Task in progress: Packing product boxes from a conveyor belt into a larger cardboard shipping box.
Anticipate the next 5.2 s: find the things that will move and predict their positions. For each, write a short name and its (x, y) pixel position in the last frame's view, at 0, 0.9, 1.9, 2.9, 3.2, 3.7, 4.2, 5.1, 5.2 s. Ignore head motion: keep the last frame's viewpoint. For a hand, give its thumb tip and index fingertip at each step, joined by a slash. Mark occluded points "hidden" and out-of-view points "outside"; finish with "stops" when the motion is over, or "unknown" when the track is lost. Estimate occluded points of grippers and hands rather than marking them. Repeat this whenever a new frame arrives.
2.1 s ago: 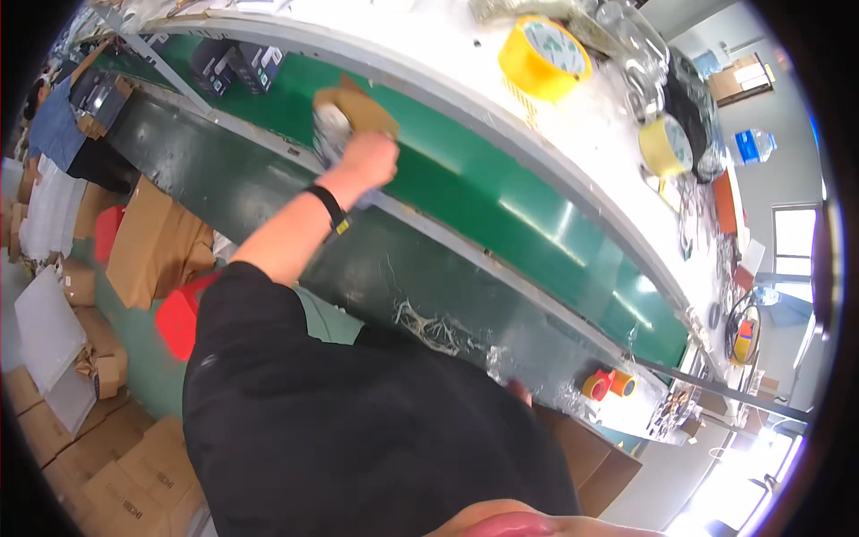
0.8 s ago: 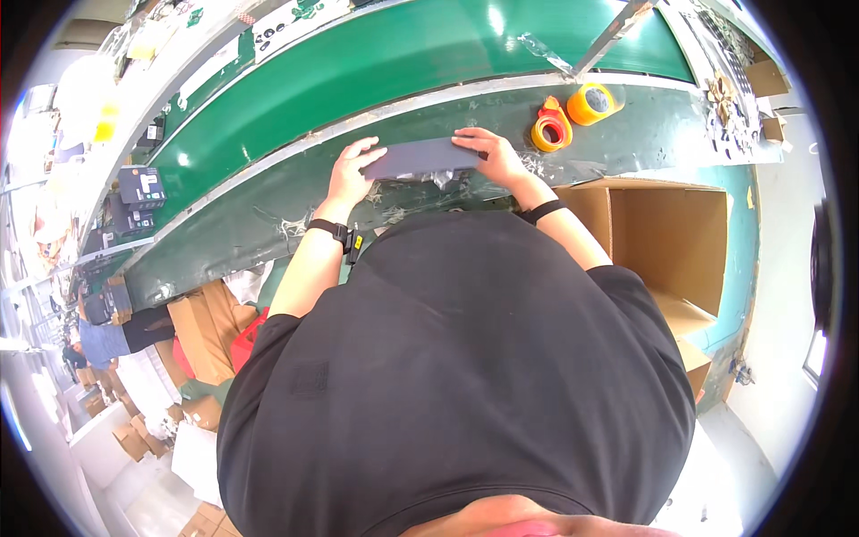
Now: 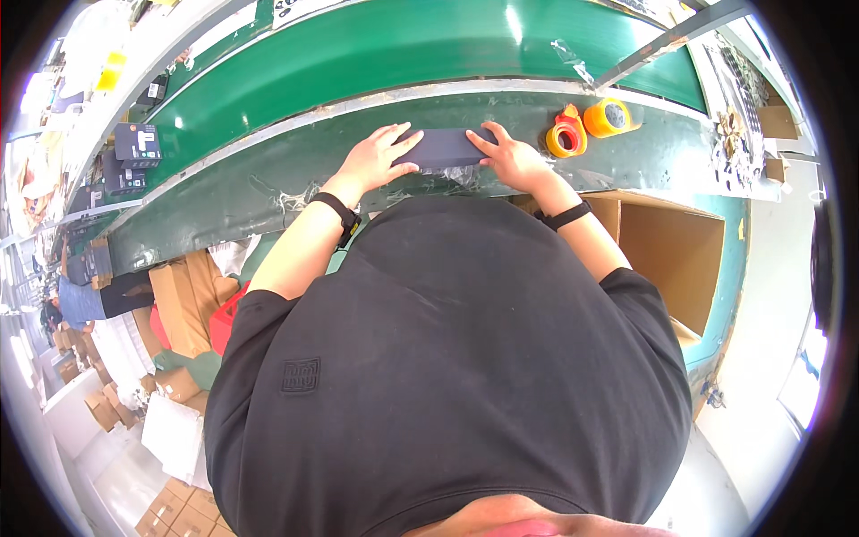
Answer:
dark blue product box: (442, 152) (444, 147) (702, 212) (613, 217) (610, 223) hidden hidden hidden hidden
left hand: (415, 168)/(418, 135) (413, 161)/(425, 130) (356, 123)/(362, 111) (307, 237)/(315, 220) (346, 222)/(352, 215) (371, 223)/(373, 218) (292, 207)/(297, 202) (264, 220)/(259, 177) (271, 222)/(263, 176)
right hand: (484, 163)/(470, 135) (474, 167)/(466, 134) (677, 262)/(695, 273) (589, 195)/(595, 198) (578, 204)/(582, 201) (631, 260)/(628, 260) (619, 151)/(625, 133) (285, 209)/(269, 209) (292, 209)/(277, 209)

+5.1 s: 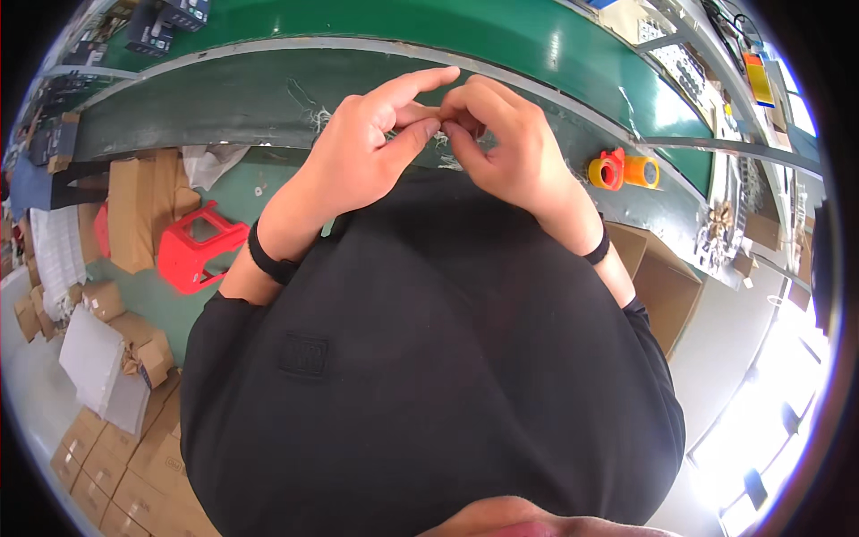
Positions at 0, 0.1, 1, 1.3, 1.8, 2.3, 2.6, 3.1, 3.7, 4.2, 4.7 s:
left hand: (429, 122)/(451, 74) (436, 128)/(458, 76) (558, 116)/(560, 78) (560, 105)/(558, 74) (557, 77)/(555, 55) (569, 92)/(573, 65) (579, 98)/(577, 64) (587, 107)/(588, 67) (598, 114)/(583, 64) (600, 107)/(594, 66) (596, 103)/(588, 60)
right hand: (460, 124)/(454, 114) (465, 128)/(462, 119) (567, 124)/(582, 121) (565, 120)/(575, 113) (565, 95)/(577, 92) (577, 98)/(590, 92) (581, 103)/(592, 98) (607, 108)/(620, 105) (613, 109)/(627, 112) (609, 109)/(622, 118) (601, 101)/(612, 100)

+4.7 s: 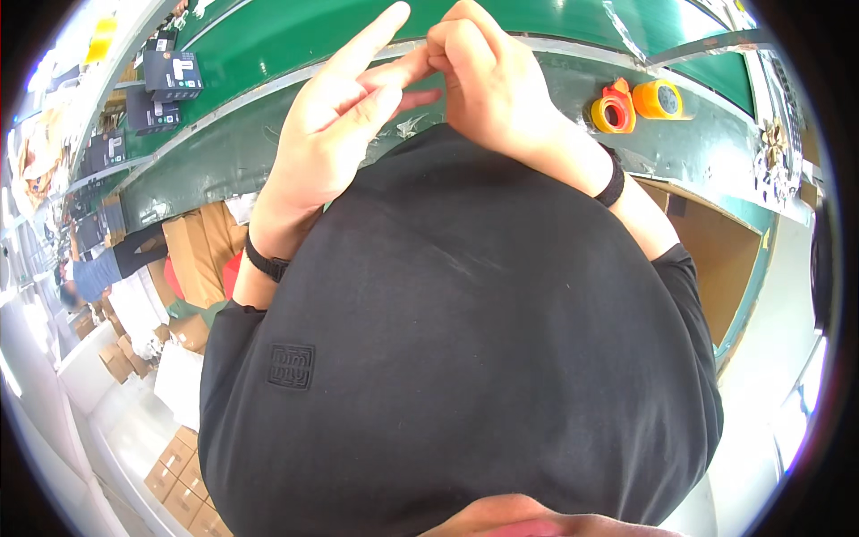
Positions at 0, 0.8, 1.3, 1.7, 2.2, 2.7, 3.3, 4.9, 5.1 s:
left hand: (393, 77)/(397, 15) (416, 97)/(424, 20) (381, 106)/(405, 21) (390, 104)/(412, 31) (404, 88)/(421, 25) (444, 86)/(465, 63) (494, 127)/(514, 104) (546, 253)/(608, 200) (562, 247)/(627, 206)
right hand: (447, 53)/(442, 47) (467, 62)/(466, 51) (462, 64)/(474, 68) (503, 56)/(506, 71) (510, 40)/(508, 42) (515, 86)/(489, 68) (530, 186)/(497, 107) (605, 258)/(600, 245) (578, 241)/(566, 217)

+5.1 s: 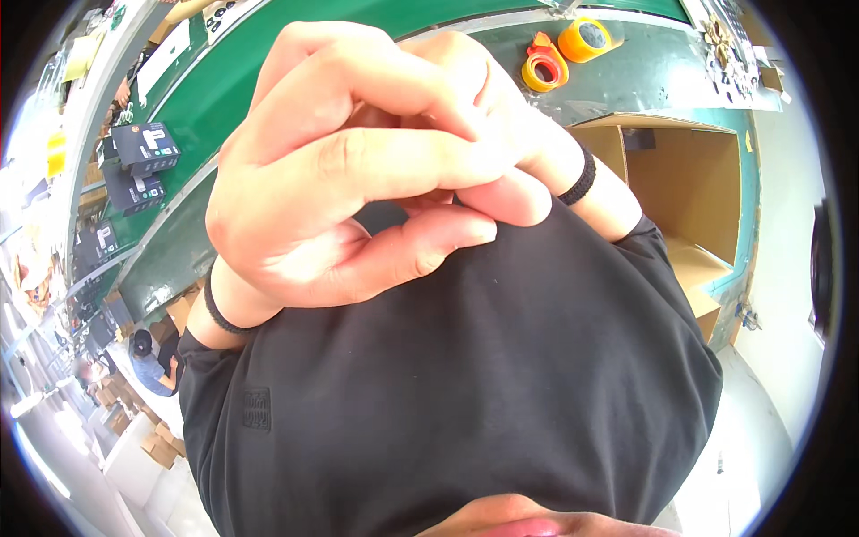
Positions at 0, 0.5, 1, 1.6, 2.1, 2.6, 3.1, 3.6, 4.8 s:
left hand: (446, 210)/(472, 132) (454, 212)/(458, 158) (459, 208)/(458, 130) (328, 85)/outside (376, 113)/(387, 48) (337, 109)/(351, 61) (252, 166)/(251, 104) (328, 207)/(349, 178) (350, 224)/(348, 214)
right hand: (443, 196)/(428, 178) (430, 220)/(422, 196) (424, 199)/(438, 197) (496, 133)/(514, 59) (440, 131)/(428, 77) (373, 124)/(361, 103) (335, 152)/(348, 109) (357, 209)/(348, 126) (361, 230)/(365, 156)

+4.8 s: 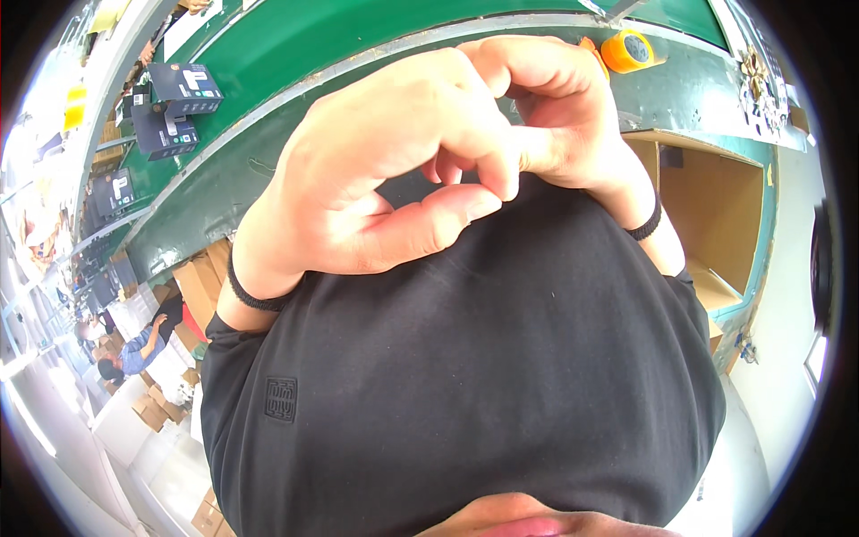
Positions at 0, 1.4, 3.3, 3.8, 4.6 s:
left hand: (465, 183)/(482, 170) (434, 153)/(450, 129) (179, 145)/(170, 148) (178, 151)/(178, 149) (155, 165)/(162, 155)
right hand: (475, 192)/(481, 121) (444, 142)/(443, 113) (204, 158)/(183, 140) (194, 173)/(181, 149) (167, 204)/(159, 180)

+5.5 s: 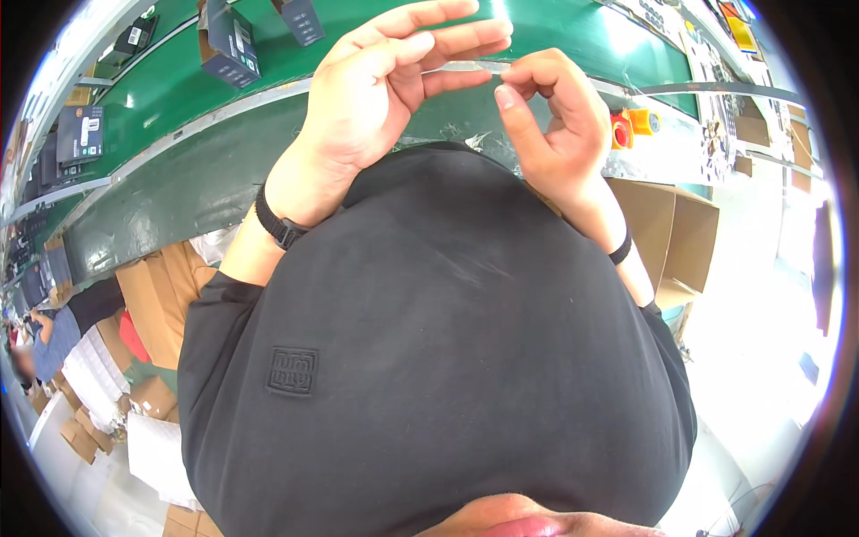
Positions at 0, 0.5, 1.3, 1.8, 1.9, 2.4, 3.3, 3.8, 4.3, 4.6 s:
dark blue product box: (298, 19) (298, 19) outside (582, 132) (590, 132) (574, 132) (593, 135) (575, 138) (730, 208) (666, 244)
dark blue product box: (228, 47) (228, 47) (228, 47) (228, 47) (228, 47) (228, 47) (228, 47) (228, 47) (257, 45) (415, 92)
left hand: (423, 33)/(469, 3) (453, 41)/(483, 15) (400, 12)/(395, 14) (601, 128)/(601, 125) (579, 109)/(580, 101) (546, 120)/(544, 92) (564, 139)/(578, 124) (397, 31)/(386, 14) (291, 36)/(286, 33) (472, 79)/(465, 75)
right hand: (496, 90)/(507, 80) (498, 79)/(493, 65) (557, 182)/(562, 154) (582, 156)/(592, 122) (596, 158)/(604, 129) (605, 155)/(604, 125) (602, 163)/(607, 135) (599, 168)/(611, 135) (701, 247)/(713, 242) (676, 242)/(669, 246)

